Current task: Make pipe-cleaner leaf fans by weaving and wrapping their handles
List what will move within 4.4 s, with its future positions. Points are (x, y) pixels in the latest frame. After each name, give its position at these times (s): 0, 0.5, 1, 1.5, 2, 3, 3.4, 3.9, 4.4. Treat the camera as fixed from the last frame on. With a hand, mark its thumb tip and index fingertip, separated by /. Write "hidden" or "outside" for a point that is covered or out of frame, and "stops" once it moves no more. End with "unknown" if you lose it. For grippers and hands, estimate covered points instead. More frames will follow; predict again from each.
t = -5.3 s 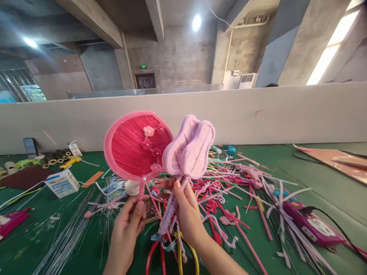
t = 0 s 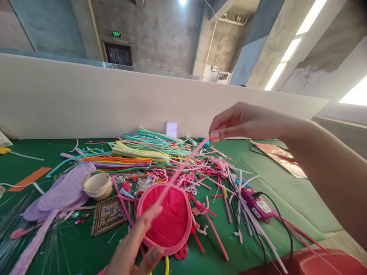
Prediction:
light pink pipe cleaner: (181, 170) (181, 195) (188, 224) (174, 210) (174, 207) (192, 226) (177, 207) (168, 193) (166, 192)
right hand: (210, 141)/(210, 143) (213, 170)/(215, 175) (178, 243)/(174, 236) (172, 209)/(168, 214) (168, 211)/(165, 215) (179, 226)/(165, 217) (180, 206)/(163, 217) (169, 200)/(163, 212) (162, 195)/(165, 185)

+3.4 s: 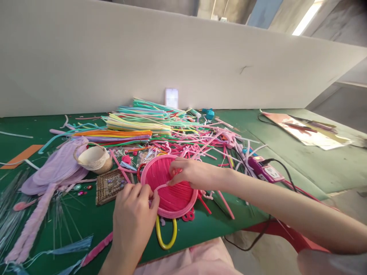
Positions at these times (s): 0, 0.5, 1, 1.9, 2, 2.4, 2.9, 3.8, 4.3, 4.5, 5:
light pink pipe cleaner: (181, 176) (170, 164) (168, 162) (170, 161) (173, 160) (178, 164) (179, 161) (176, 158) (174, 158) (173, 158) (171, 165)
left hand: (155, 191)/(151, 202) (146, 191)/(165, 182) (147, 190)/(168, 183) (158, 191)/(168, 185) (157, 191)/(167, 185) (157, 189)/(168, 181) (157, 190)/(161, 190) (154, 191)/(163, 191) (154, 195)/(152, 196) (151, 198)/(150, 200) (146, 208)/(140, 205)
right hand: (184, 175)/(167, 186) (173, 169)/(166, 181) (165, 166)/(167, 156) (179, 161)/(173, 163) (186, 164)/(176, 164) (188, 174)/(180, 169) (188, 169)/(182, 169) (170, 181)/(162, 168) (163, 190)/(163, 185) (161, 190)/(161, 185) (160, 184)/(164, 185)

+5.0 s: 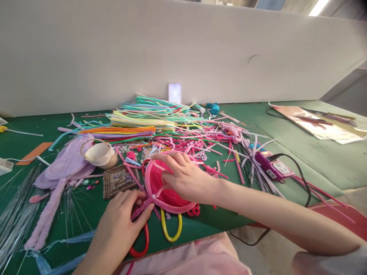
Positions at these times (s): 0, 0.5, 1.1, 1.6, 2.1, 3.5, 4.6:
light pink pipe cleaner: (175, 160) (175, 161) (177, 165) (190, 163) (192, 165) (177, 174) (163, 172)
left hand: (151, 203)/(145, 199) (154, 199)/(148, 206) (152, 201)/(148, 210) (152, 203)/(149, 212) (153, 202)/(149, 212) (155, 202)/(150, 211) (151, 197)/(163, 192)
right hand: (164, 179)/(169, 180) (160, 180)/(162, 181) (162, 188)/(161, 186) (163, 189)/(163, 189) (162, 188)/(163, 190) (164, 184)/(164, 184) (156, 175)/(158, 174)

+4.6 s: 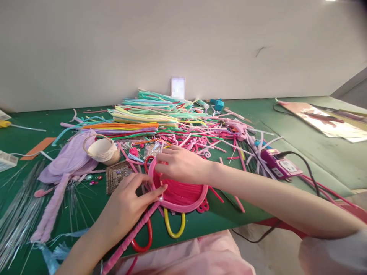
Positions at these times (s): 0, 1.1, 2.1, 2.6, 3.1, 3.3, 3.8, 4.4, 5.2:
light pink pipe cleaner: (166, 168) (173, 171) (160, 169) (164, 167) (171, 168) (173, 168) (176, 169) (179, 165) (178, 160)
left hand: (154, 194)/(166, 188) (161, 196)/(164, 192) (158, 205)/(166, 193) (161, 205)/(165, 193) (166, 215)/(164, 193) (166, 215)/(165, 192) (165, 214)/(163, 192) (171, 176)/(175, 166) (170, 176)/(181, 169)
right hand: (159, 172)/(161, 170) (170, 171)/(171, 174) (158, 165)/(156, 166) (169, 161)/(168, 163) (181, 168)/(174, 168) (190, 166)/(178, 170) (190, 161)/(179, 170) (188, 157)/(178, 165) (181, 152)/(178, 155)

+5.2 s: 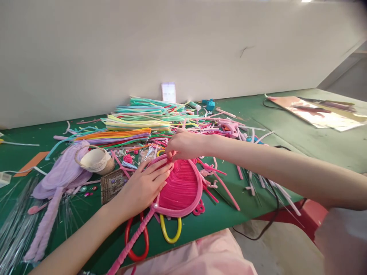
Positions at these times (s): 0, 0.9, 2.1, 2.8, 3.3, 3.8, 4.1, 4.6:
light pink pipe cleaner: (171, 164) (171, 163) (168, 165) (163, 169) (160, 176) (154, 178) stops
left hand: (164, 181)/(174, 173) (163, 181)/(173, 174) (158, 185)/(160, 170) (153, 195)/(155, 194) (155, 196)/(156, 198) (155, 200)/(158, 201) (156, 218)/(158, 200) (153, 211)/(160, 197)
right hand: (173, 157)/(171, 160) (185, 154)/(179, 156) (181, 159)/(175, 156) (164, 172)/(158, 175) (155, 186)/(155, 179) (151, 181)/(150, 177) (152, 174)/(151, 173) (160, 171)/(154, 172)

